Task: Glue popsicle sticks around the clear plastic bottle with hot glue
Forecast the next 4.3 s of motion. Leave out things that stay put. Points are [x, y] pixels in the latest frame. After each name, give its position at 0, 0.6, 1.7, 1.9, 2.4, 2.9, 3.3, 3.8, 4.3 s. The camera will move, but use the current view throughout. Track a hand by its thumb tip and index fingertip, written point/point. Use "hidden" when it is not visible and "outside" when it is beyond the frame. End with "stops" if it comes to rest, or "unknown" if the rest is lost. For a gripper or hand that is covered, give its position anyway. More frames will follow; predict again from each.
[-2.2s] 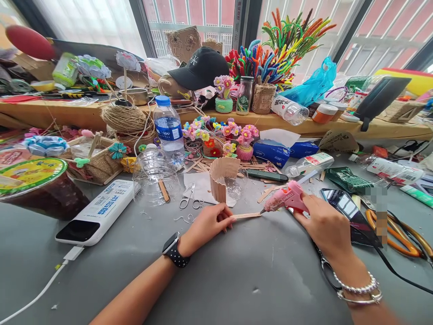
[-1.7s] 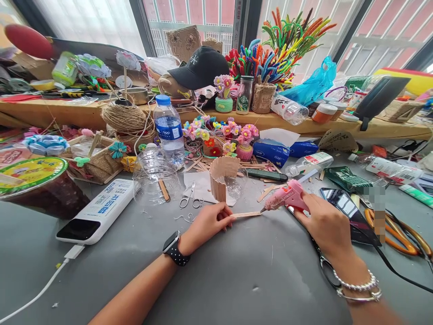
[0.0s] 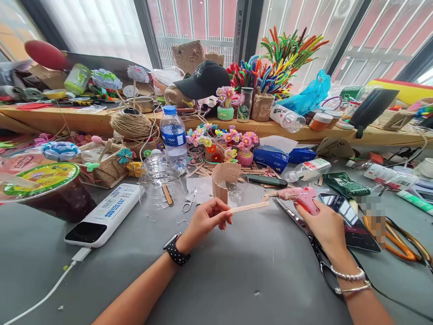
pink hot glue gun: [300, 196] [295, 202] [300, 208] stops
wooden popsicle stick: [250, 207] [249, 205] [236, 212] [236, 213] [241, 212] [258, 202] [247, 191] [250, 187] [259, 186]
left hand: [234, 213]/[228, 213] [233, 212]/[230, 213] [234, 213]/[234, 215] [235, 213]/[235, 214] [234, 220]/[238, 217] [224, 201]/[207, 180] [231, 208]/[213, 180] [228, 201]/[216, 180] [218, 194]/[219, 180]
right hand: [296, 206]/[306, 214] [296, 202]/[308, 197] [241, 213]/[237, 217] [241, 213]/[238, 217] [242, 216]/[239, 215] [262, 200]/[262, 199] [257, 176]/[257, 177] [261, 173]/[259, 175] [269, 172]/[265, 176]

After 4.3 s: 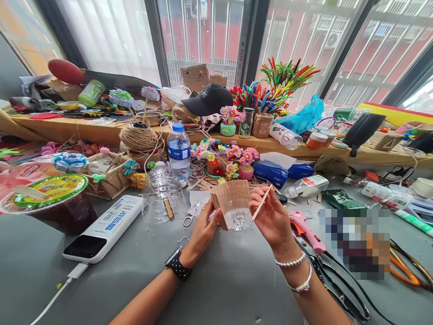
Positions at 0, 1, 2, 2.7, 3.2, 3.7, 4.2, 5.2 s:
wooden popsicle stick: [262, 203] [261, 208] [247, 221] [237, 221] stops
clear plastic bottle base covered with popsicle sticks: [233, 205] [228, 211] [225, 215] stops
left hand: [221, 209]/[222, 195] [216, 209]/[218, 196] [227, 217]/[217, 191] [228, 217]/[220, 193] [229, 217]/[224, 195] [230, 218]/[226, 196] [230, 218]/[225, 196] [234, 226]/[223, 198]
right hand: [271, 189]/[267, 193] [268, 195]/[270, 203] [256, 199]/[259, 206] [243, 200]/[246, 204] [242, 200]/[244, 205] [241, 200]/[242, 205] [240, 200]/[240, 205] [238, 202]/[238, 205]

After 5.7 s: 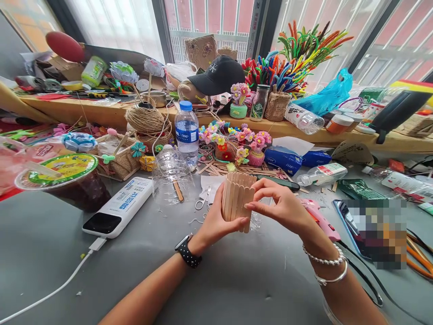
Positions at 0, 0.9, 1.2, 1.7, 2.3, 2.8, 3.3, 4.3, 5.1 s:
clear plastic bottle base covered with popsicle sticks: [239, 202] [242, 204] [242, 199] [241, 192] [241, 190] [241, 187] [243, 193] [243, 189] [246, 183]
small wooden stick scrap: hidden hidden hidden hidden hidden hidden hidden [319, 184] [257, 213]
left hand: [248, 219]/[230, 180] [250, 228]/[233, 183] [245, 220]/[227, 179] [240, 213]/[225, 178] [241, 215]/[224, 178] [241, 210]/[228, 181] [242, 215]/[230, 184] [238, 210]/[226, 187] [246, 212]/[246, 208]
right hand: [247, 206]/[252, 209] [244, 219]/[245, 221] [246, 209]/[245, 209] [246, 199]/[245, 199] [245, 197]/[242, 195] [238, 203]/[242, 205] [299, 175]/[297, 179] [320, 187]/[319, 190] [260, 218]/[258, 215]

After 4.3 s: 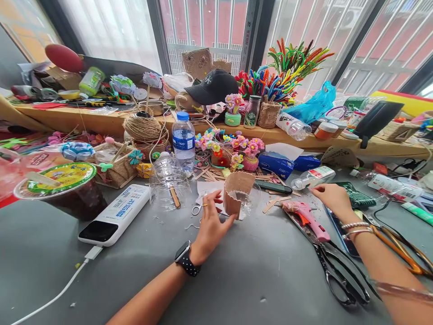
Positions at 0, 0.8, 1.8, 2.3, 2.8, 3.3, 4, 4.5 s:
small wooden stick scrap: [310, 188] [252, 217] [246, 222] [250, 234] [249, 231] [246, 230] [247, 224] [245, 227]
left hand: [233, 214]/[222, 192] [240, 216]/[241, 212] [248, 226]/[244, 237] [252, 234]/[246, 246] [252, 233]/[247, 248] [250, 233]/[248, 248] [249, 225]/[248, 241] [247, 221]/[244, 238]
right hand: [311, 191]/[311, 194] [254, 221]/[252, 218] [248, 222]/[250, 230] [253, 217]/[249, 233] [249, 221]/[250, 234] [247, 224]/[249, 233] [249, 224]/[249, 230] [251, 230]/[247, 232]

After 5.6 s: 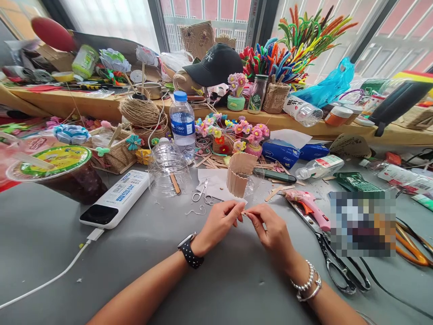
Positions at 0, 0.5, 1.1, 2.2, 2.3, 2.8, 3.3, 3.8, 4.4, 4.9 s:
left hand: [245, 204]/[245, 220] [247, 209]/[246, 214] [246, 203]/[241, 216] [250, 218]/[243, 225] [250, 220]/[243, 225] [248, 212]/[246, 223] [251, 211]/[245, 218] [248, 207]/[246, 223] [250, 208]/[247, 219] [251, 208]/[245, 220]
right hand: [252, 216]/[246, 217] [252, 216]/[247, 218] [252, 217]/[246, 219] [252, 210]/[259, 225] [251, 210]/[259, 224] [254, 208]/[256, 222] [253, 210]/[252, 219] [250, 215]/[247, 219] [253, 211]/[250, 216] [254, 207]/[251, 213]

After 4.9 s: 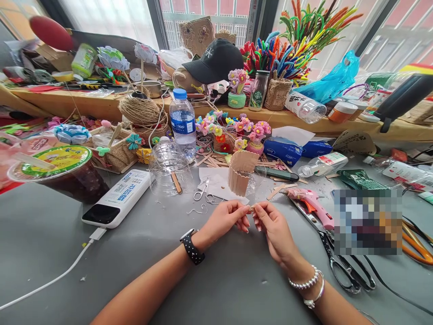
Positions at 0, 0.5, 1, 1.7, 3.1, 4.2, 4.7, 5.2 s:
clear plastic bottle base covered with popsicle sticks: [243, 174] [243, 174] [243, 174] [243, 174] [242, 170] [234, 183] [235, 188] [236, 186]
small wooden stick scrap: [252, 209] [252, 211] [274, 203] [245, 216] hidden hidden hidden hidden
left hand: [254, 207]/[247, 219] [253, 208]/[250, 222] [254, 215]/[246, 227] [246, 217]/[246, 223] [233, 196]/[216, 169] [217, 182]/[226, 170] [223, 191]/[232, 175] [228, 199]/[231, 172]
right hand: [257, 206]/[253, 212] [255, 205]/[252, 212] [270, 199]/[267, 207] [247, 213]/[244, 219] [246, 178]/[244, 174] [246, 184]/[239, 183] [249, 193]/[248, 197] [250, 198]/[248, 200]

